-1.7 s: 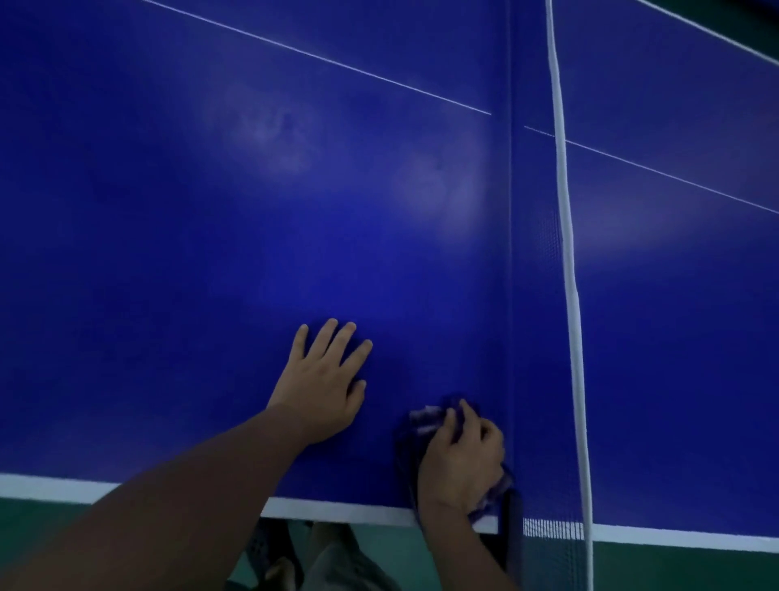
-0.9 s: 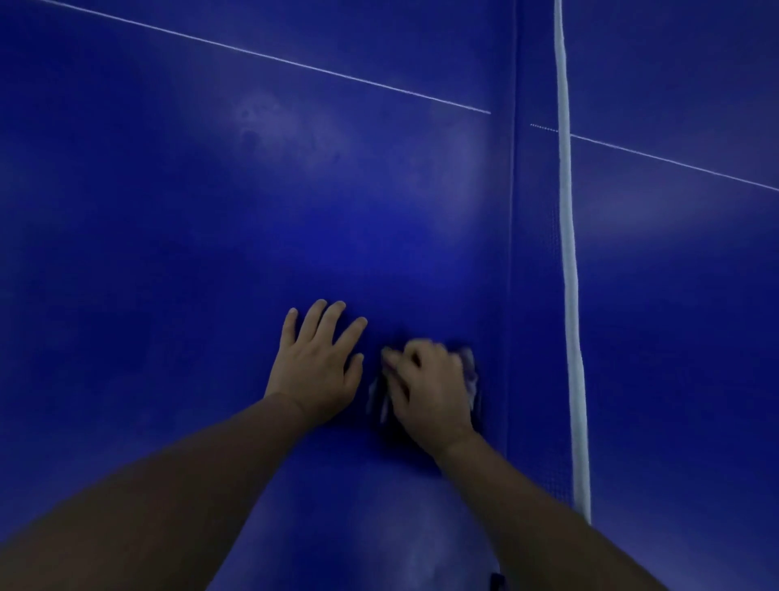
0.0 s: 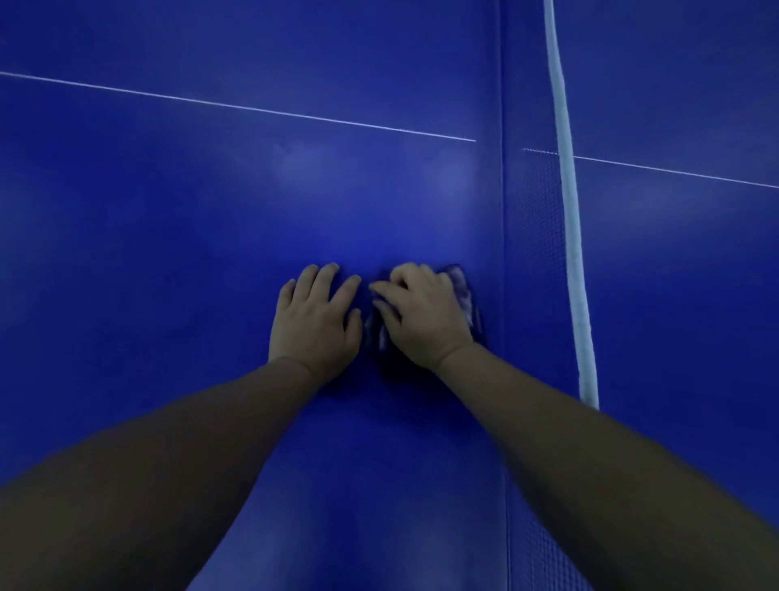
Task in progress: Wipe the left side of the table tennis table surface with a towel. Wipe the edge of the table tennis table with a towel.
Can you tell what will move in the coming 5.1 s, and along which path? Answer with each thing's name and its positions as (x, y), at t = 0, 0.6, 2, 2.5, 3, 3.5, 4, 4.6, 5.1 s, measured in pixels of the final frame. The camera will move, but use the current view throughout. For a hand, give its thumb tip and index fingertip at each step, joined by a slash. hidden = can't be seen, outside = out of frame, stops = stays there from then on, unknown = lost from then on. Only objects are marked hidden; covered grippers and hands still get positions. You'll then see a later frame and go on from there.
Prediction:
purple towel: (424, 319) (438, 262) (449, 197) (426, 252) (407, 447) (317, 333) outside outside outside
left hand: (353, 311)/(347, 281) (359, 243)/(356, 220) (358, 242)/(356, 219) (353, 246)/(350, 230) (296, 424)/(302, 386) (199, 590)/(215, 532) outside outside outside
right hand: (379, 298)/(379, 287) (408, 231)/(411, 225) (432, 159)/(436, 154) (394, 232)/(394, 220) (362, 429)/(359, 412) (273, 319)/(279, 305) outside outside outside

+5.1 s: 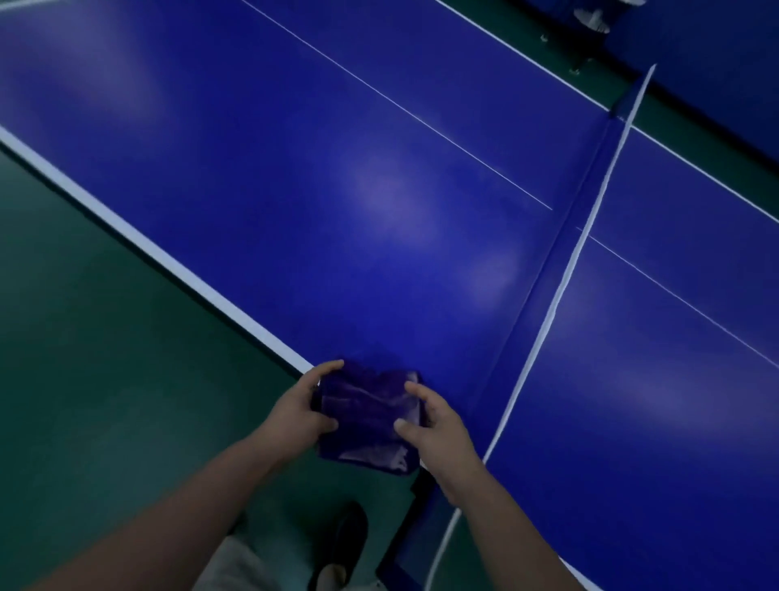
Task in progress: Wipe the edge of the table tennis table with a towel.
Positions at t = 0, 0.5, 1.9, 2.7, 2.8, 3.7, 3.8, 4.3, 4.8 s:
purple towel: (369, 417) (348, 441) (362, 431) (298, 385) (286, 377) (310, 395) (302, 386) (281, 373) (209, 314)
left hand: (335, 429)/(344, 369) (323, 461)/(287, 444) (372, 425)/(336, 424) (313, 379)/(278, 382) (298, 373)/(267, 374) (323, 383)/(294, 384) (318, 377)/(286, 378) (294, 363)/(266, 363) (219, 307)/(199, 311)
right hand: (393, 422)/(401, 384) (375, 471)/(380, 452) (306, 368)/(284, 343) (287, 345)/(265, 329) (287, 344)/(265, 326) (293, 339)/(272, 317) (294, 339)/(273, 317) (294, 340)/(272, 319) (234, 284)/(227, 276)

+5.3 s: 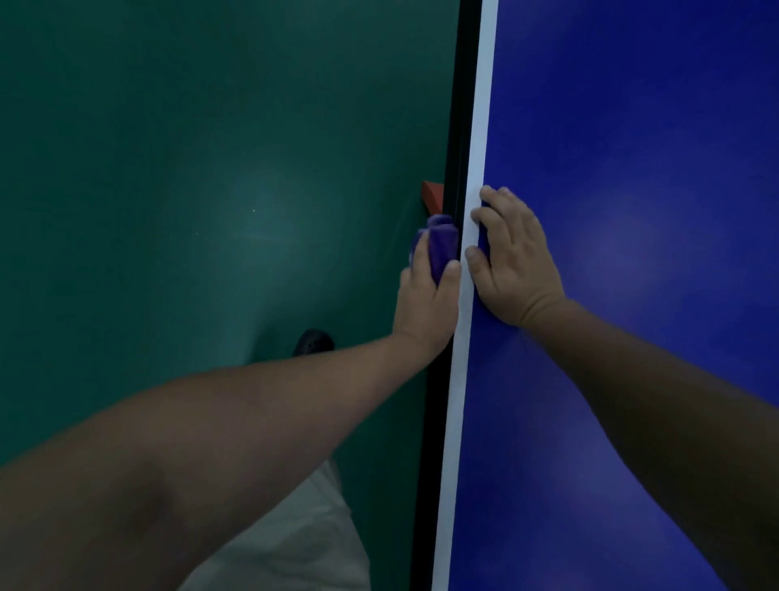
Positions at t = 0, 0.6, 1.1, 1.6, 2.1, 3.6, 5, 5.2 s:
purple towel: (437, 252) (445, 190) (442, 216) (450, 120) outside outside outside outside
left hand: (453, 262)/(426, 233) (461, 200)/(438, 171) (463, 222)/(437, 192) (465, 127)/(443, 101) outside outside outside outside
right hand: (473, 245)/(480, 213) (469, 243)/(474, 216) (487, 205)/(487, 194) (493, 58)/(500, 21) (491, 62)/(499, 18) outside outside outside

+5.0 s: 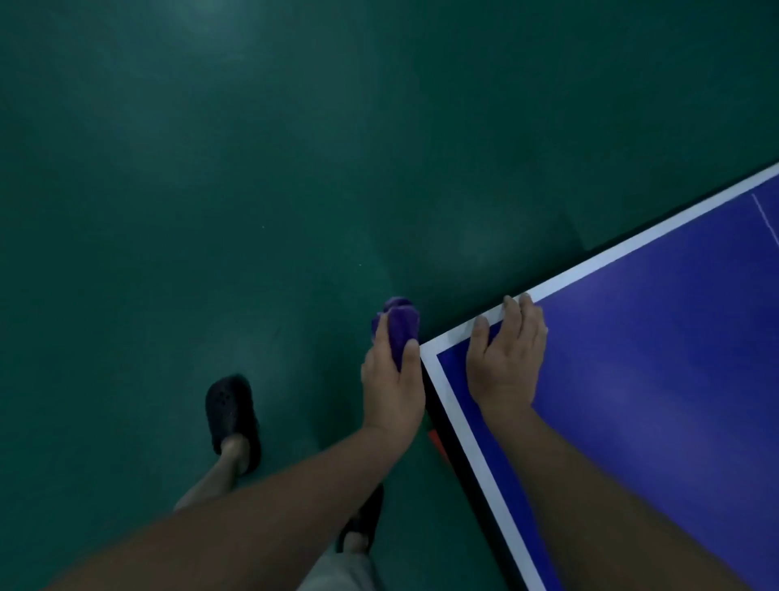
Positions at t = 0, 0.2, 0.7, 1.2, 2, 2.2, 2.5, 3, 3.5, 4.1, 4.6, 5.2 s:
purple towel: (398, 333) (443, 313) (478, 294) (530, 272) (548, 262) (555, 258) (624, 227) (650, 211) (638, 214) (660, 207) (707, 180) (747, 162)
left hand: (411, 336)/(386, 308) (445, 312)/(444, 290) (480, 302)/(491, 278) (534, 277)/(537, 261) (553, 271)/(551, 256) (566, 265)/(557, 254) (632, 230)/(623, 222) (655, 218)/(655, 206) (650, 222)/(639, 214) (671, 213)/(658, 207) (716, 187)/(707, 179) (757, 165)/(745, 163)
right hand: (484, 319)/(507, 302) (485, 316)/(510, 302) (490, 316)/(515, 306) (487, 319)/(514, 308) (591, 267)/(601, 268) (622, 258)/(633, 262) (635, 246)/(642, 256) (687, 226)/(694, 228) (680, 227)/(688, 230) (682, 226)/(686, 231) (766, 181)/(756, 189) outside

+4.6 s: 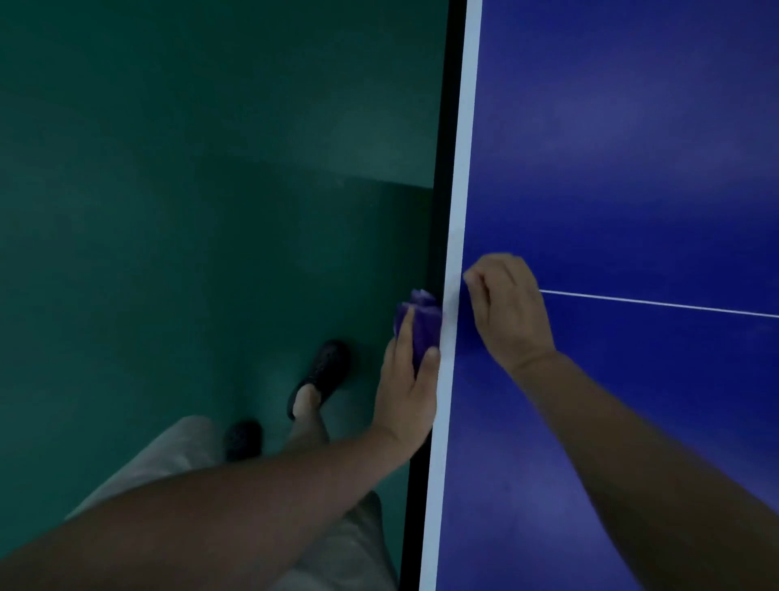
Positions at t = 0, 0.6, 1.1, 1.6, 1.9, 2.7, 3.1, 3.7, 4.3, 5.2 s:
purple towel: (419, 329) (431, 202) (441, 95) (437, 123) (443, 60) (445, 15) outside outside outside outside
left hand: (435, 346)/(418, 306) (444, 214)/(430, 186) (452, 103)/(436, 80) (452, 130)/(435, 107) (454, 71)/(441, 44) (457, 20)/(440, 5) outside outside outside outside
right hand: (474, 272)/(474, 281) (458, 124)/(452, 104) (471, 109)/(478, 71) (471, 115)/(475, 78) (471, 113)/(475, 76) (487, 9)/outside outside outside outside outside

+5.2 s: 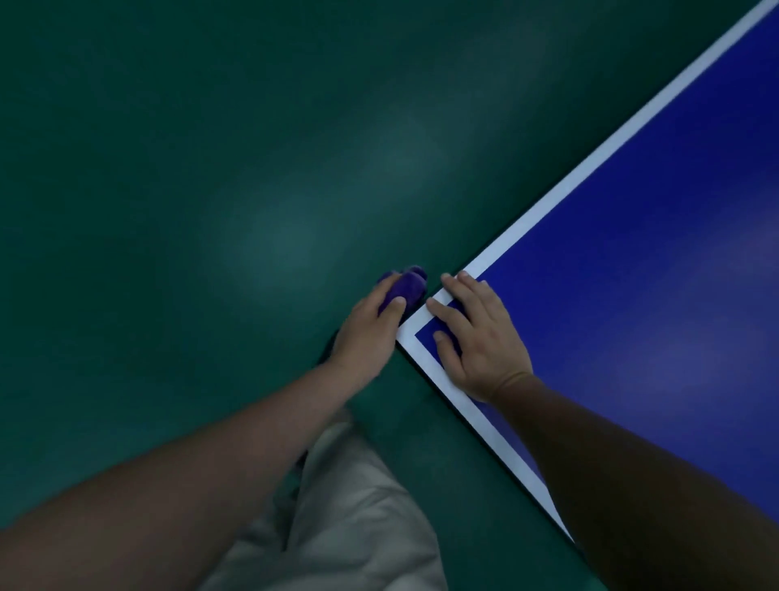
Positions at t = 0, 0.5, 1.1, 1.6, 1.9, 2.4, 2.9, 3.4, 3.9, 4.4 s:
purple towel: (404, 291) (464, 240) (500, 212) (511, 203) (574, 146) (558, 161) (554, 161) (636, 88) (661, 68) (664, 62)
left hand: (402, 298)/(408, 272) (466, 247)/(455, 216) (498, 219)/(503, 201) (517, 208)/(516, 186) (572, 154)/(578, 133) (560, 168)/(565, 149) (558, 171)/(564, 151) (642, 91)/(637, 82) (669, 68)/(661, 70) (676, 60)/(661, 60)
right hand: (440, 325)/(435, 296) (457, 315)/(477, 285) (493, 272)/(503, 262) (594, 165)/(617, 154) (590, 169)/(615, 154) (590, 173)/(614, 157) (588, 169)/(610, 158) (676, 107)/(681, 109) (710, 74)/(724, 67) (708, 72)/(719, 68)

